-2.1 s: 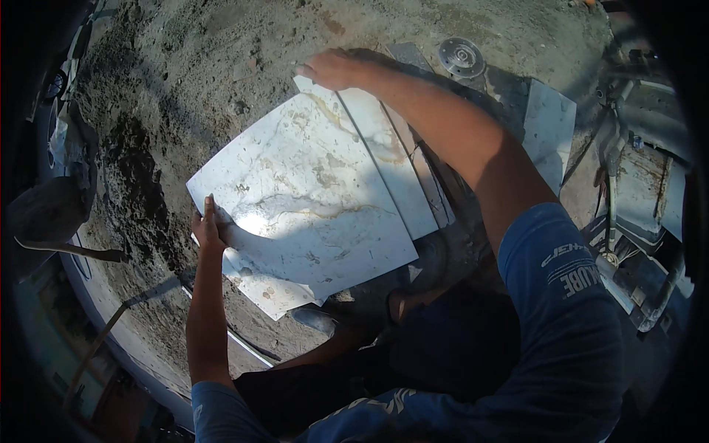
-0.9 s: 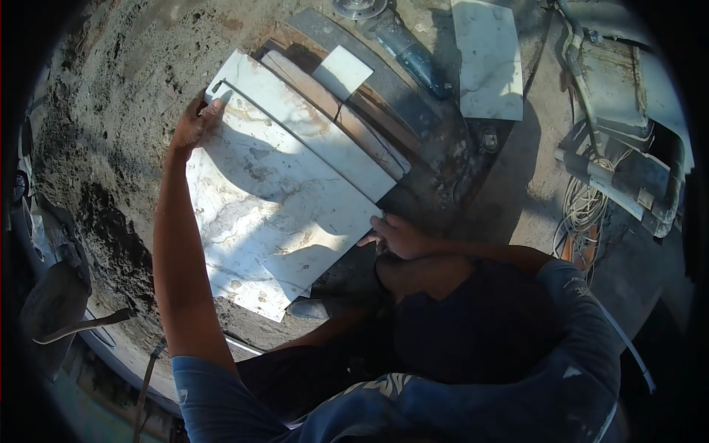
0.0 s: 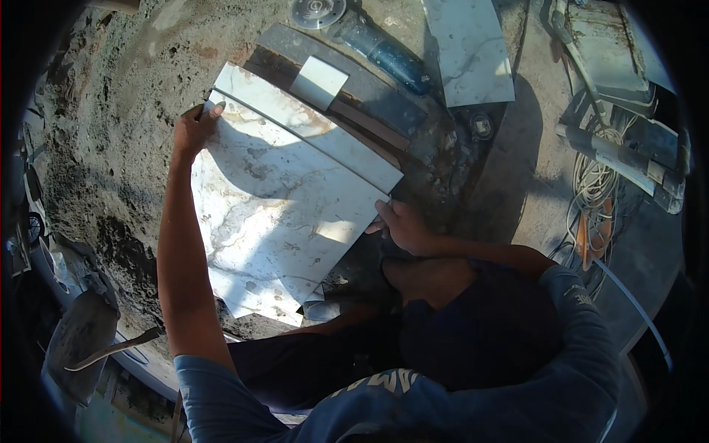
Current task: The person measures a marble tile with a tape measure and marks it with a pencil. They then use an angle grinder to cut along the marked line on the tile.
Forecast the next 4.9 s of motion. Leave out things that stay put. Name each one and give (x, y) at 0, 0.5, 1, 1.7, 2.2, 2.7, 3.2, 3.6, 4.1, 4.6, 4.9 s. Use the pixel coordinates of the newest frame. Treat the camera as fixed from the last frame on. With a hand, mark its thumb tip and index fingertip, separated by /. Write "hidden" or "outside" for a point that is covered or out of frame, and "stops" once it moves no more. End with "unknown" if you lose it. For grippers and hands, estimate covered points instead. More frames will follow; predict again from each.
left hand: (223, 105)/(211, 120) (230, 99)/(220, 109) (201, 179)/(191, 179) (193, 175)/(186, 182) (193, 177)/(185, 183) (204, 162)/(191, 168) (218, 123)/(209, 115) (215, 124)/(207, 113) (210, 120)/(204, 112) stops
right hand: (378, 201)/(370, 214) (381, 195)/(381, 216) (385, 187)/(386, 212) (379, 192)/(381, 217) (379, 193)/(382, 219) (382, 195)/(385, 219) (381, 197)/(384, 220) (379, 196)/(382, 220) stops

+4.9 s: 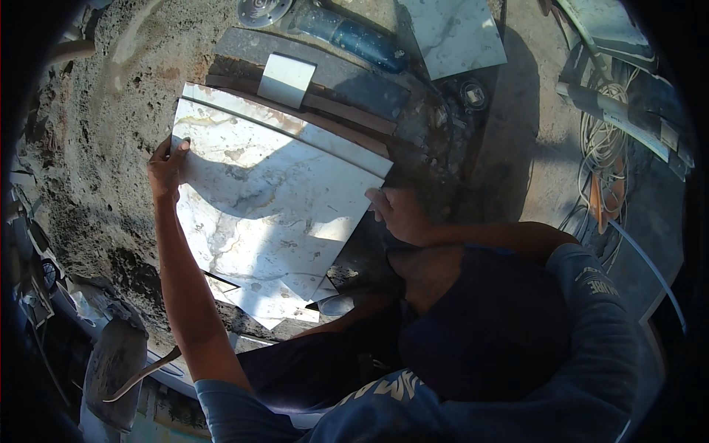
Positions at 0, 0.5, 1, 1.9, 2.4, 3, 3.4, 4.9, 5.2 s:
large white marble tile with grey vein: (269, 194) (269, 192) (264, 194) (263, 193) (271, 194) (260, 192) (250, 194) stops
blue angle grinder: (336, 30) (336, 30) (336, 30) (336, 30) (336, 30) (336, 30) (336, 30) (326, 34) (321, 30)
left hand: (185, 142)/(180, 136) (191, 140)/(183, 133) (192, 141)/(184, 129) (194, 141)/(184, 133) (195, 139)/(187, 138) (320, 185)/(269, 149) (321, 174)/(272, 139) (312, 184)/(265, 150) (315, 184)/(268, 151)
right hand: (368, 190)/(375, 211) (371, 191)/(379, 213) (373, 191)/(380, 212) (373, 191)/(383, 213) (370, 190)/(385, 207) (369, 190)/(387, 202) (447, 167)/(453, 176) (315, 50)/(328, 22) (318, 46)/(330, 25)

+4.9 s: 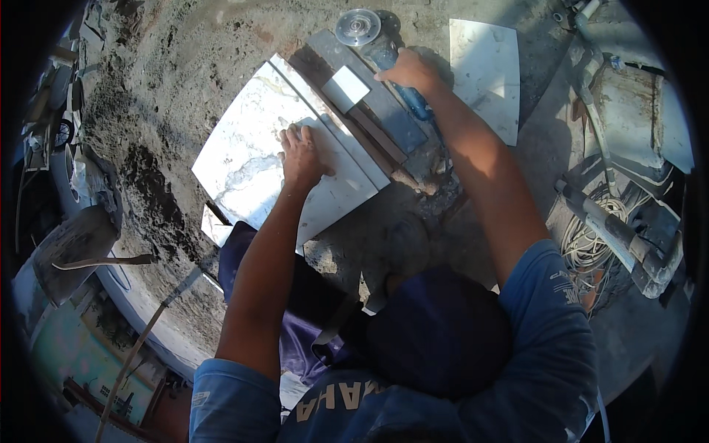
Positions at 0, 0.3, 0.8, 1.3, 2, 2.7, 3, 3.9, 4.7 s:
blue angle grinder: (392, 69) (390, 64) (389, 114) (421, 139) (432, 146) (472, 152) (468, 152) (485, 173) (458, 178)
left hand: (327, 173)/(306, 131) (330, 174)/(308, 132) (331, 176)/(309, 130) (329, 171)/(309, 129) (398, 172)/(373, 160) (468, 236)/(452, 183) (464, 233)/(447, 181) (341, 180)/(310, 128) (339, 180)/(309, 127)
right hand: (378, 78)/(398, 60) (381, 75)/(399, 63) (379, 128)/(378, 120) (408, 166)/(408, 138) (414, 160)/(424, 139) (500, 158)/(464, 144) (493, 152)/(462, 144) (470, 184)/(483, 149) (444, 203)/(468, 145)

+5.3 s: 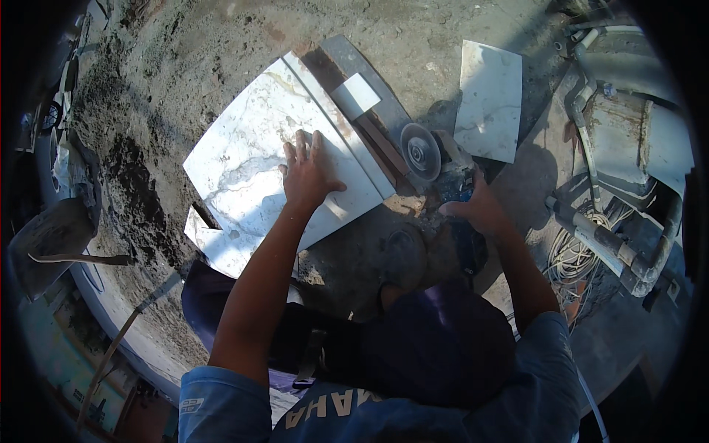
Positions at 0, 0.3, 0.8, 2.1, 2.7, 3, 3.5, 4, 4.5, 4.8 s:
blue angle grinder: (455, 186) (453, 194) (442, 213) (437, 214) (435, 214) (433, 210) (427, 198) (417, 181) (408, 163) (399, 149)
right hand: (442, 211)/(459, 162) (442, 216)/(458, 164) (435, 233)/(445, 174) (428, 239)/(447, 186) (426, 240)/(446, 183) (423, 236)/(444, 181) (416, 223)/(436, 167) (405, 205)/(425, 151) (393, 187)/(415, 132) (384, 175)/(406, 122)

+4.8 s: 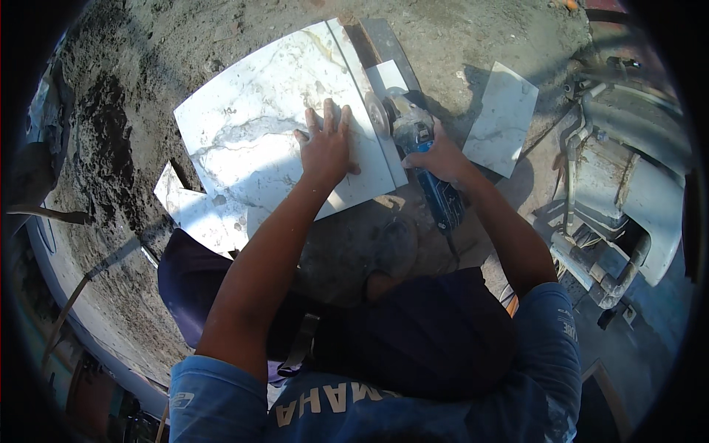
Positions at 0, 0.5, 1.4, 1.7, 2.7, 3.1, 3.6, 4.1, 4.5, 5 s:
blue angle grinder: (421, 142) (411, 117) (392, 74) (387, 62) (391, 72) (405, 109) (424, 162) (434, 197) (443, 216) (439, 218)
right hand: (406, 163)/(429, 118) (396, 134)/(421, 95) (376, 89)/(405, 55) (367, 75)/(402, 42) (374, 84)/(406, 49) (392, 125)/(421, 85) (410, 180)/(434, 130) (423, 220)/(447, 170) (431, 239)/(453, 190) (429, 239)/(452, 189)

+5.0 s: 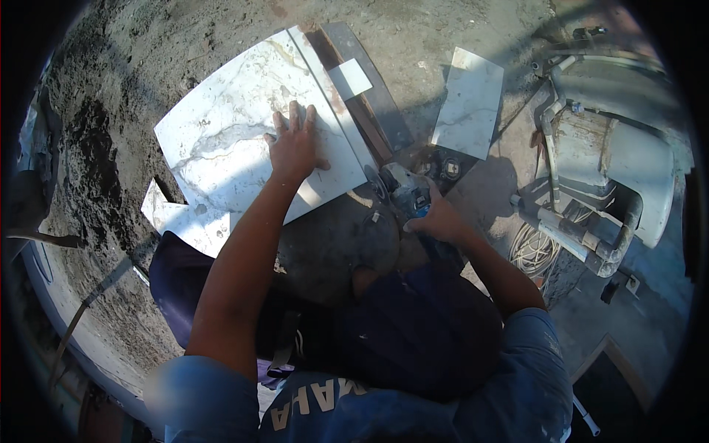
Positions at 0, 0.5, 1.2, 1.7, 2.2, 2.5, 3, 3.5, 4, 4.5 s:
blue angle grinder: (417, 206) (413, 197) (387, 140) (361, 88) (327, 36) (374, 61) (427, 210) (419, 207) (416, 204) (405, 181)
right hand: (408, 227)/(427, 176) (402, 219)/(423, 168) (374, 161)/(397, 118) (346, 105)/(373, 69) (308, 49)/(340, 19) (354, 72)/(383, 44) (416, 230)/(435, 178) (410, 228)/(428, 177) (407, 225)/(425, 175) (395, 202)/(416, 152)

